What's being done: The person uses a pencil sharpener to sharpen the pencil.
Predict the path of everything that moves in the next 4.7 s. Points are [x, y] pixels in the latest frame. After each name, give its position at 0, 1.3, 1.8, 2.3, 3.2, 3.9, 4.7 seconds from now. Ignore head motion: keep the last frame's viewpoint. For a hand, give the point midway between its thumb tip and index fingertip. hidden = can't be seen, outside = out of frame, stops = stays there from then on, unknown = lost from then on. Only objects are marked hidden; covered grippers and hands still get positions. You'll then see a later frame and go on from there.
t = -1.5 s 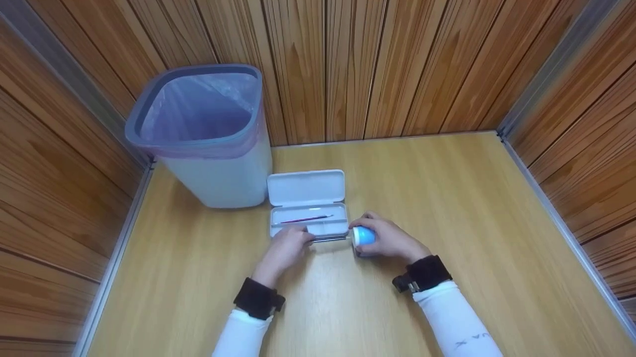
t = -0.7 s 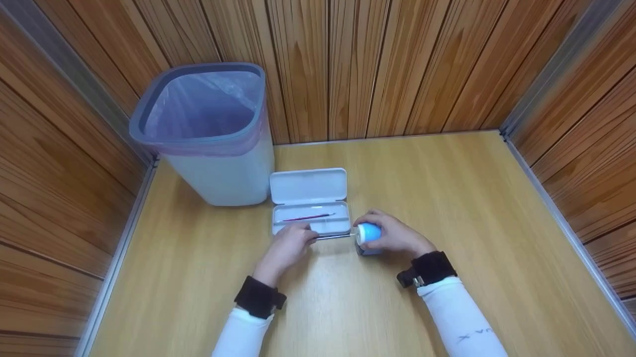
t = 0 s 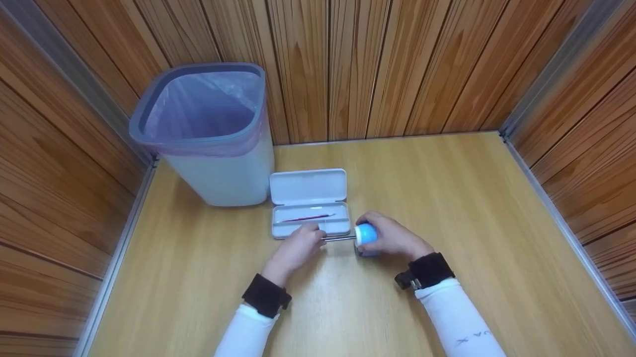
black and silver striped pencil: [333, 238] [339, 237] [342, 237] [343, 237] [315, 242] [331, 235] [327, 239]
left hand: [331, 243] [338, 242] [343, 242] [342, 241] [369, 234] [380, 234] [379, 238]
right hand: [361, 237] [362, 241] [361, 241] [361, 240] [399, 255] stops

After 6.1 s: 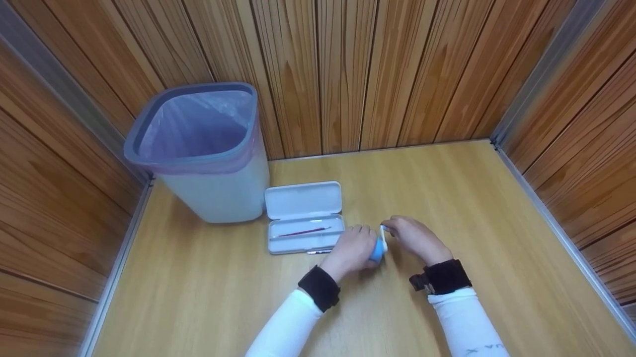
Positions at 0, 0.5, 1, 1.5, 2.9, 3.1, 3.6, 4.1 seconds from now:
right hand: [389, 231] [389, 233] [390, 246] [394, 256] [396, 272] [398, 269] [397, 256] [395, 243]

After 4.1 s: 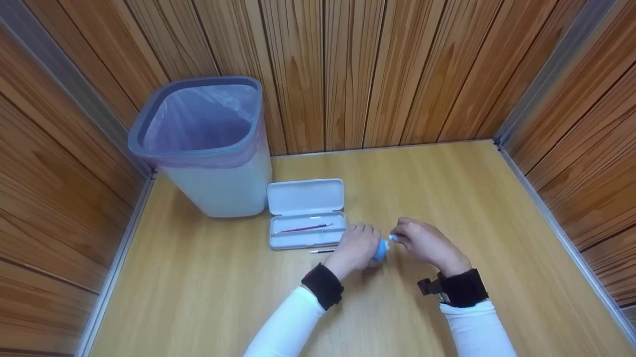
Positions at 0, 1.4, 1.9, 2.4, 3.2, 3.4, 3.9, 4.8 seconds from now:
right hand: [397, 241] [394, 230] [394, 230] [393, 230] [395, 248] [396, 250] [395, 262] [397, 269]

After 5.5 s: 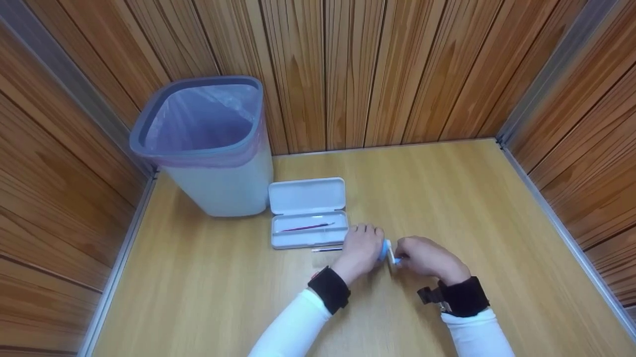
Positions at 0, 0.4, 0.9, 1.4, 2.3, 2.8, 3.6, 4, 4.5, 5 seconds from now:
right hand: [400, 264] [402, 260] [401, 247] [397, 233] [392, 231] [392, 240] [398, 254] [395, 259] [397, 266] [397, 269]

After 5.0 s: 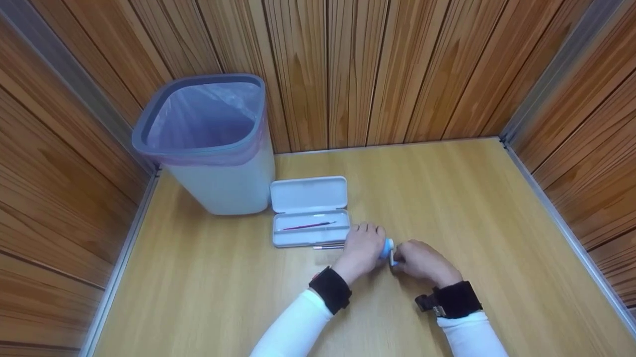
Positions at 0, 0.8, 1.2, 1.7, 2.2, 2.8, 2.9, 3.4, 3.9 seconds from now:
right hand: [399, 269] [402, 269] [404, 260] [404, 246] [401, 238] [398, 232] [397, 231] [394, 227] [398, 238]

